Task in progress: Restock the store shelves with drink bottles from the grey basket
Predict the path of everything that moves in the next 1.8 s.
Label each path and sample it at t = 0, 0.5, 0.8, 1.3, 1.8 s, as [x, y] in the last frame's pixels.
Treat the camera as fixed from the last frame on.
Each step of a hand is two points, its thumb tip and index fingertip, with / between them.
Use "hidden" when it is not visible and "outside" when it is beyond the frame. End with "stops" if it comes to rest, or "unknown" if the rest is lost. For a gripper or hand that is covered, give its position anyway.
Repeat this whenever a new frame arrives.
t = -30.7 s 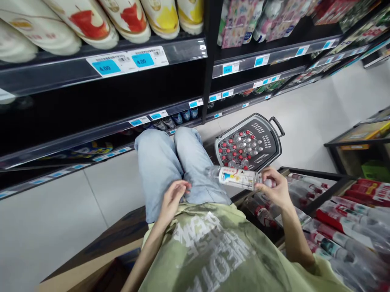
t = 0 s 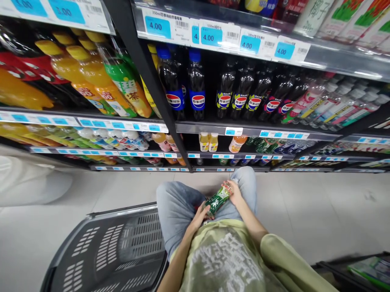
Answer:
green-labelled bottle with white cap: [218, 200] [217, 199] [217, 199] [220, 202] [216, 210]
left hand: [211, 205]/[211, 204] [214, 213]/[207, 199] [215, 214]/[208, 200] [218, 217]/[213, 202] [219, 222]/[214, 201]
right hand: [226, 180]/[227, 181] [225, 181]/[226, 181] [225, 180]/[226, 181] [227, 184]/[229, 185] [208, 212]/[211, 207]

